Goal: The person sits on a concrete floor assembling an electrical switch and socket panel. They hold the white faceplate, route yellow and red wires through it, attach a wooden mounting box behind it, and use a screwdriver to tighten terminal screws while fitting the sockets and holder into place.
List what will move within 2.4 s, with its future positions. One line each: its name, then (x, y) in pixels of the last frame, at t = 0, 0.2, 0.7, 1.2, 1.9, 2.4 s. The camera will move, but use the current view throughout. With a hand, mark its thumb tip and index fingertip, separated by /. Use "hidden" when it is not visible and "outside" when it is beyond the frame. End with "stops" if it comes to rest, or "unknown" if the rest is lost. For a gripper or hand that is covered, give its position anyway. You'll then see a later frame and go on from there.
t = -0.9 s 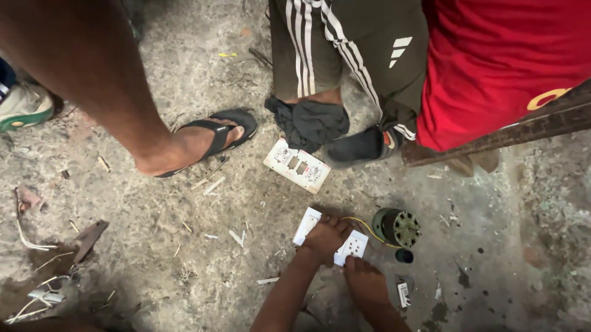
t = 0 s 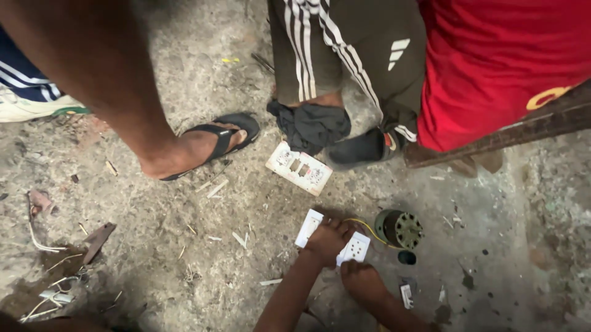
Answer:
white socket faceplate with wires: (332, 240) (335, 241) (342, 239) (345, 245) (350, 248) (346, 251)
yellow-handled screwdriver: hidden hidden outside outside (391, 328) (385, 281)
left hand: (332, 260)/(351, 226) (335, 261)/(352, 229) (341, 257)/(361, 229) (357, 268)/(358, 223) (366, 268)/(362, 224) (361, 271)/(359, 227)
right hand: (351, 277)/(351, 271) (351, 274)/(352, 272) (357, 283)/(356, 271) (369, 271)/(375, 269) outside/(393, 323) (389, 297)/(390, 285)

